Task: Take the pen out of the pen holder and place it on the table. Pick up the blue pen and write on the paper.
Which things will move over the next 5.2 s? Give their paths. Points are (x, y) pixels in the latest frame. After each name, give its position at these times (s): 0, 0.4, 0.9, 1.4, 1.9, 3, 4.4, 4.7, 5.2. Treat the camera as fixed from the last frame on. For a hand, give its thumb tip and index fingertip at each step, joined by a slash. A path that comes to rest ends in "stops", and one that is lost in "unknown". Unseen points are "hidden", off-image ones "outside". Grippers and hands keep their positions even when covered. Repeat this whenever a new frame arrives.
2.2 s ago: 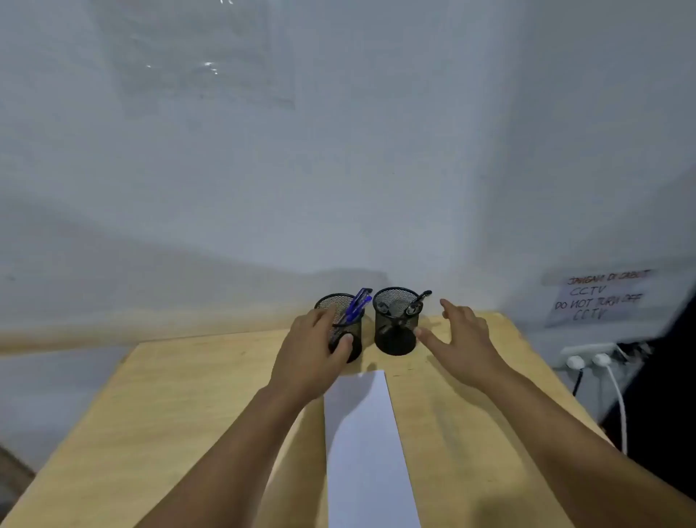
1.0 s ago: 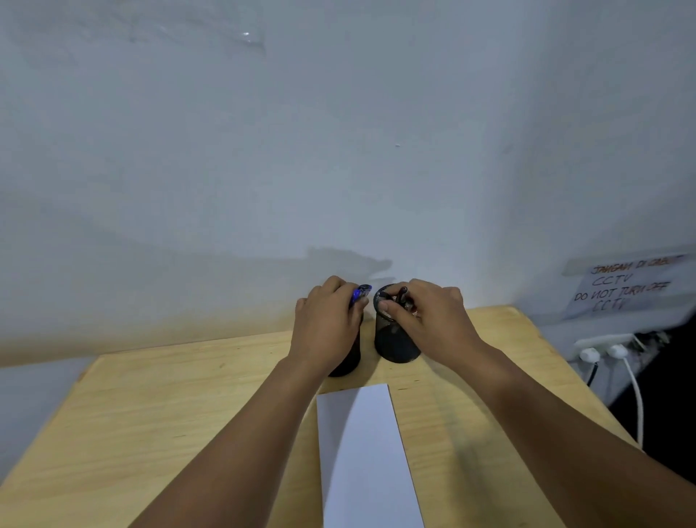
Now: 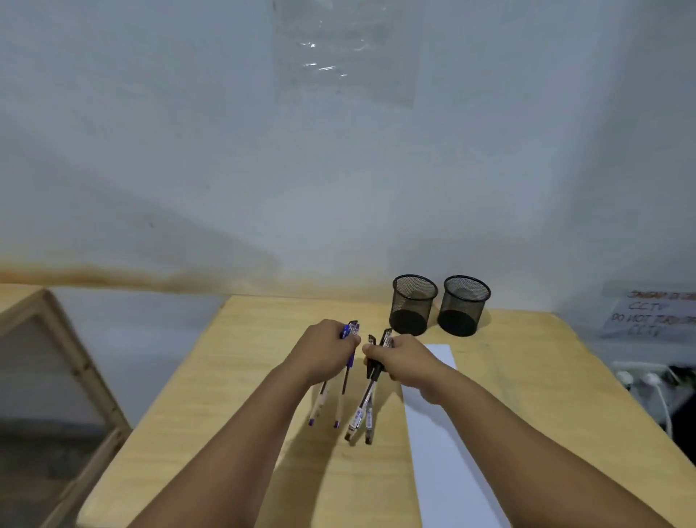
blue gel pen: (325, 390) (320, 429) (307, 428) (294, 450) (405, 342) (461, 347) (439, 328) stops
blue gel pen: (344, 386) (339, 414) (338, 395) stops
black gel pen: hidden (368, 408) (367, 387) stops
black gel pen: hidden (355, 424) (358, 389) stops
black gel pen: hidden (357, 394) (346, 376) stops
black gel pen: hidden (325, 410) (323, 377) stops
clear pen cap with blue clip: hidden hidden hidden hidden (374, 364) (380, 337) (369, 337) stops
left hand: (356, 333)/(344, 351) (353, 349)/(337, 341) (317, 359)/(321, 352) (288, 381)/(293, 368) (374, 358)/(381, 364) (374, 338)/(380, 335) (425, 411)/(400, 395) (424, 424)/(401, 391) (421, 410)/(401, 380)
right hand: (363, 344)/(376, 363) (366, 348)/(371, 375) (356, 380)/(345, 381) (298, 437)/(290, 438) (412, 336)/(409, 331) (426, 345)/(425, 341) (407, 334)/(407, 330) (411, 334)/(412, 332) (409, 335)/(412, 335)

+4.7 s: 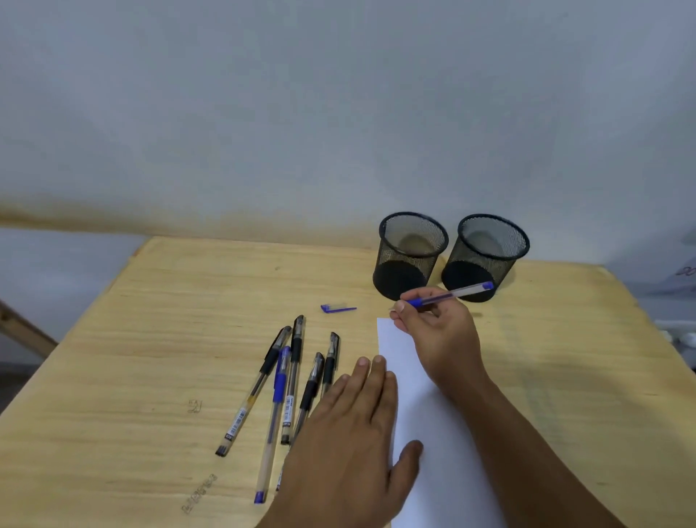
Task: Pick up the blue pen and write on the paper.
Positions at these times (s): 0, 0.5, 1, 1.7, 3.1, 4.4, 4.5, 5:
blue gel pen: (273, 422) (273, 422) (272, 369) (251, 412) stops
black gel pen: (328, 372) (328, 372) (302, 339) (296, 375) stops
black gel pen: (303, 412) (303, 412) (292, 354) (270, 411) stops
black gel pen: (293, 379) (293, 379) (282, 343) (268, 375) stops
black gel pen: (253, 390) (253, 390) (261, 367) (245, 390) stops
left hand: (410, 447)/(380, 385) (407, 427)/(381, 372) (368, 403)/(352, 351) (415, 413)/(394, 336) (404, 428)/(384, 364) stops

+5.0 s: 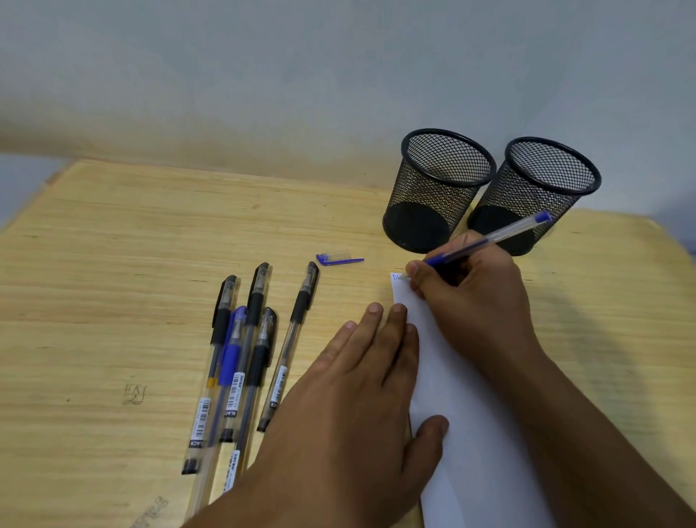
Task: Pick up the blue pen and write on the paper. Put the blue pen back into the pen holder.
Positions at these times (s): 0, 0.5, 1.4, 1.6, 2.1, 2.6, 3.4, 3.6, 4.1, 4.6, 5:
blue gel pen: (481, 243) (482, 245) (486, 246) (492, 245) (488, 243) (497, 244) (492, 249) (489, 247) (486, 248) (480, 253) (481, 250)
clear pen cap with blue clip: (339, 259) (339, 259) (339, 259) (339, 259) (339, 259) (339, 259) (342, 259) (341, 252) (383, 245) (396, 248) (404, 246)
left hand: (432, 412)/(398, 333) (432, 417)/(398, 332) (433, 399)/(395, 337) (435, 402)/(396, 339) (434, 400)/(393, 342) (434, 405)/(398, 346) (340, 242)/(331, 238) (335, 242)/(341, 240) (376, 245)/(389, 235) (400, 246)/(407, 240) (399, 243)/(408, 235)
right hand: (410, 261)/(423, 259) (411, 261)/(424, 260) (416, 264)/(430, 263) (420, 259)/(434, 261) (417, 261)/(434, 261) (427, 254)/(442, 260) (442, 253)/(450, 245) (448, 248)/(460, 242) (444, 247)/(454, 241) (442, 255)/(450, 246) (440, 251)/(451, 244)

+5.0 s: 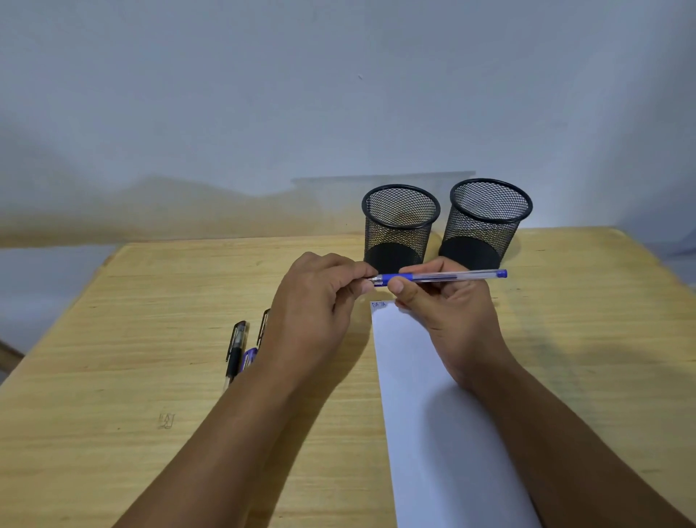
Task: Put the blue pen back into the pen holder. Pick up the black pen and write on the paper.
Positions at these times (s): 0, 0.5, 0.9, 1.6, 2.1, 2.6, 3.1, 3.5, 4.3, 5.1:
blue gel pen: (440, 277) (390, 194) (356, 168) (378, 182) (385, 224) stops
black gel pen: (281, 378) (281, 378) (281, 378) (281, 378) (281, 378) (281, 378) (281, 378) (288, 354) (417, 350) (450, 381)
clear pen cap with blue clip: (370, 281) (332, 218) (308, 152) hidden hidden hidden hidden hidden hidden hidden
clear pen cap with black clip: hidden hidden hidden hidden hidden hidden hidden (298, 300) (377, 275) (343, 314)
left hand: (363, 279)/(373, 271) (333, 219)/(342, 206) (317, 148)/(324, 137) (368, 139)/(391, 122) (384, 188)/(396, 139) (274, 376)/(287, 343) (294, 432)/(299, 395) (299, 434)/(300, 417) (358, 273)/(376, 269) (339, 282)/(345, 296)
right hand: (391, 281)/(402, 275) (397, 282)/(434, 238) (403, 274)/(429, 236) (407, 275)/(426, 239) (408, 283)/(424, 243) (389, 292)/(382, 278) (330, 324)/(306, 293) (307, 302)/(289, 285) (384, 283)/(377, 287) (421, 316)/(427, 291)

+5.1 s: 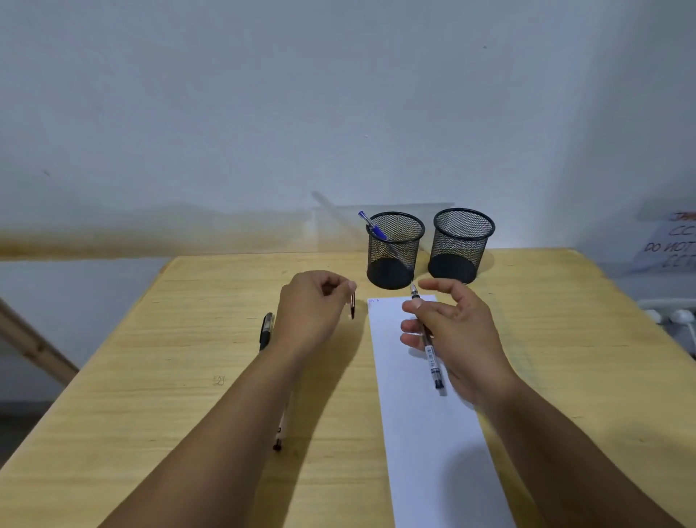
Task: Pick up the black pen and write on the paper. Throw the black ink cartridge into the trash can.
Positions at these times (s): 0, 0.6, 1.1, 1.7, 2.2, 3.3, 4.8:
black gel pen: (426, 340) (438, 261) (428, 267) (428, 272) (426, 273) (451, 266) (598, 337)
clear pen cap with black clip: (352, 303) (346, 307) (341, 310) (341, 310) (341, 310) (341, 310) (464, 336)
left hand: (350, 279)/(354, 290) (381, 318)/(371, 307) (409, 366)/(386, 306) (402, 377)/(377, 343) (401, 377)/(376, 341) (412, 370)/(383, 304) (449, 338)/(462, 337)
right hand: (409, 302)/(413, 285) (403, 281)/(403, 271) (394, 284)/(394, 276) (396, 286)/(400, 289) (393, 290)/(400, 293) (413, 271)/(416, 273) (498, 341)/(513, 332)

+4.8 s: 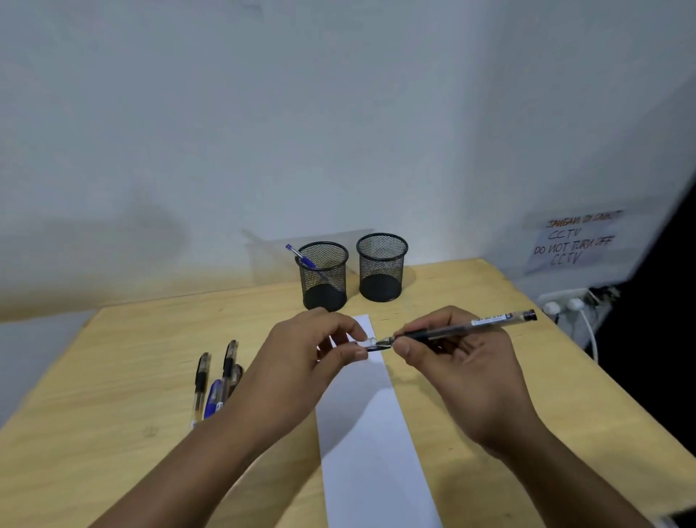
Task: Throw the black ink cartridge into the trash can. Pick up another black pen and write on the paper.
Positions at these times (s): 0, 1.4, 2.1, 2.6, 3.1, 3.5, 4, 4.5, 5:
black gel pen: (457, 329) outside outside hidden hidden hidden hidden hidden hidden
black gel pen: (236, 378) (236, 378) (236, 378) (236, 378) (236, 378) (236, 378) (222, 402) (209, 408) (231, 363)
clear pen cap with black clip: (372, 345) (654, 447) hidden hidden hidden hidden hidden hidden hidden
left hand: (361, 349)/(368, 346) (677, 457)/(653, 403) (691, 498)/(648, 430) (687, 486)/(650, 422) (447, 399)/(437, 351) (281, 429)/(273, 376) (241, 462)/(242, 427) (244, 461)/(245, 428) (265, 414)/(255, 366)
right hand: (396, 345)/(404, 335) outside/(684, 439) outside outside (640, 424)/(642, 408) (383, 346)/(376, 337) (229, 371)/(233, 356) (223, 361)/(227, 349) (248, 316)/(237, 311)

